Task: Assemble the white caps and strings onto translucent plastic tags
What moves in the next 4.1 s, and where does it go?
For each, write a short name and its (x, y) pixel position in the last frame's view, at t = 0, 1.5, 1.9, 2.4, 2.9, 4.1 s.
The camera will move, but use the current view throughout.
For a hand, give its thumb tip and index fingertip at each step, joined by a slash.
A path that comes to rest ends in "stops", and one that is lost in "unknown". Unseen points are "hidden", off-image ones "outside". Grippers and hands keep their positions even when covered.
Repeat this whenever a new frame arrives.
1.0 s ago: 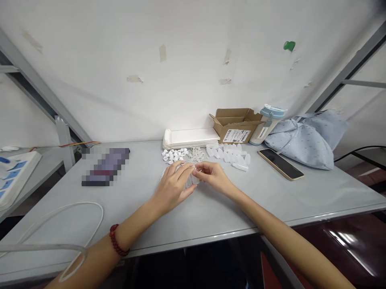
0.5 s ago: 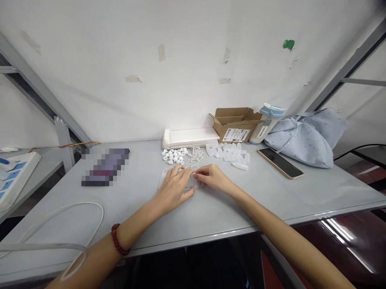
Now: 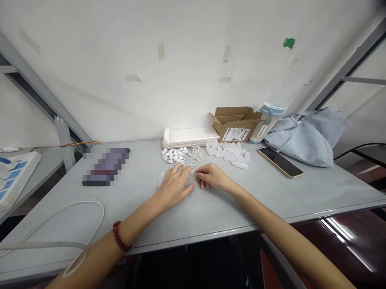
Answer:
small translucent plastic bottle: hidden hidden (209, 150) (205, 157) (200, 158) (198, 163)
left hand: (192, 184)/(195, 170) (198, 157)/(201, 160) (193, 137)/(192, 138) (188, 160)/(187, 161) (188, 156)/(189, 156) (192, 159)/(192, 162)
right hand: (196, 175)/(198, 182) (219, 157)/(211, 152) (218, 158)/(207, 154) (209, 157)/(205, 155) (204, 161)/(205, 157) (205, 160)/(200, 163)

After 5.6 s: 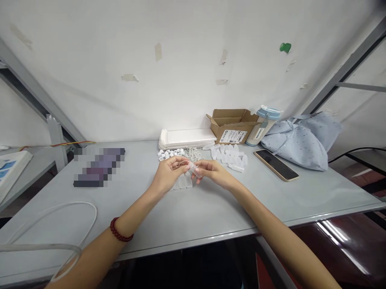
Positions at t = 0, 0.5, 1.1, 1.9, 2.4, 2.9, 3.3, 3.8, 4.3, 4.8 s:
small translucent plastic bottle: (192, 167) (194, 164) (192, 167) (197, 170) (199, 178) (197, 178) stops
left hand: (192, 166)/(189, 161) (190, 163)/(187, 164) (192, 165)/(189, 165) (198, 177)/(201, 163) (198, 185)/(203, 166) (197, 186)/(199, 170) (195, 184)/(198, 169) (195, 185)/(199, 169) (181, 156)/(183, 156) (190, 159)/(195, 162)
right hand: (194, 169)/(189, 169) (195, 168)/(196, 165) (194, 168)/(191, 164) (194, 164)/(192, 166) (200, 165)/(205, 178) (199, 162)/(202, 178) (198, 165)/(199, 179) (198, 167)/(200, 179) (209, 159)/(205, 161) (223, 158)/(214, 154)

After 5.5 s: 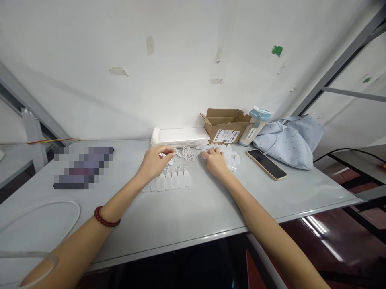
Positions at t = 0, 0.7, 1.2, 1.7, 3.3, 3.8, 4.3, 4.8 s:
small translucent plastic bottle: (203, 153) (191, 165) (188, 165) (187, 162) (190, 159) stops
left hand: (176, 153)/(176, 153) (179, 163)/(183, 163) (181, 163)/(185, 163) (182, 166)/(188, 162) unknown
right hand: (212, 159)/(201, 154) (185, 169)/(190, 166) (184, 169)/(188, 166) (186, 168)/(185, 159) (190, 162)/(188, 157) (190, 161)/(188, 157) (191, 162)/(188, 157) (192, 158)/(186, 158)

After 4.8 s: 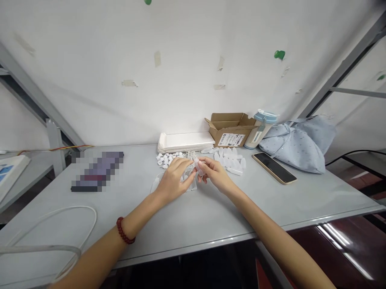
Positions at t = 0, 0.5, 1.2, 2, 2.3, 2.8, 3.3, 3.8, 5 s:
small translucent plastic bottle: (197, 165) (198, 169) (197, 173) (196, 171) (197, 170) (199, 182) stops
left hand: (194, 172)/(198, 164) (198, 176)/(197, 163) (198, 178)/(201, 164) (197, 178)/(199, 164) (200, 178)/(200, 164) (201, 188)/(202, 176) (200, 188)/(200, 177) (200, 188)/(200, 178) (188, 160)/(198, 155)
right hand: (198, 162)/(192, 162) (199, 161)/(193, 163) (197, 164)/(190, 169) (196, 170)/(195, 166) (198, 170)/(197, 166) (202, 176)/(202, 181) (201, 178)/(200, 182) (201, 177)/(200, 183) (215, 155)/(208, 152)

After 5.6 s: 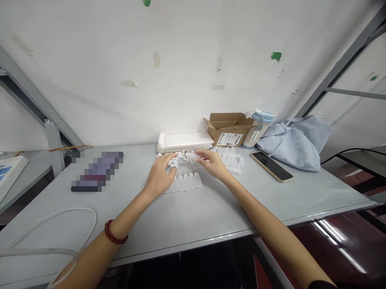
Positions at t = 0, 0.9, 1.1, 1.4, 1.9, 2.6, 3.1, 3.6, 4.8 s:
small translucent plastic bottle: (197, 156) (191, 156) (191, 157) (190, 159) (188, 163) (186, 165) (185, 165) (185, 166) (190, 167)
left hand: (172, 167)/(179, 156) (174, 169)/(182, 159) (174, 169)/(182, 159) (175, 169)/(182, 160) (180, 165)/(184, 167) (182, 163)/(184, 164) (183, 165)/(184, 167) (182, 163)/(185, 168) (187, 172)/(188, 161)
right hand: (196, 159)/(193, 154) (195, 159)/(193, 155) (194, 160)/(192, 157) (194, 161)/(191, 157) (193, 164)/(190, 161) (191, 166)/(187, 163) (187, 167)/(185, 164) (186, 169)/(184, 164) (188, 161)/(183, 163)

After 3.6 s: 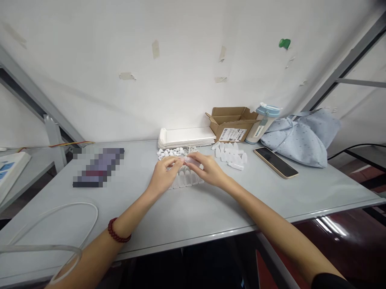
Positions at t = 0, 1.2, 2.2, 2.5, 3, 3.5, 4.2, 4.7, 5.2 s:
small translucent plastic bottle: (186, 161) (192, 163) (190, 165) (198, 167) (207, 173) stops
left hand: (184, 159)/(187, 164) (189, 168)/(190, 157) (194, 169)/(194, 158) (199, 172)/(200, 158) (206, 178)/(209, 160) (205, 181)/(208, 162) (190, 153)/(192, 152) (201, 160)/(203, 162) (189, 143)/(195, 134)
right hand: (188, 165)/(186, 159) (190, 157)/(185, 159) (189, 161)/(186, 163) (196, 161)/(195, 163) (207, 169)/(212, 174) (206, 171)/(206, 173) (220, 148)/(217, 147) (216, 152)/(215, 150) (217, 153)/(214, 153)

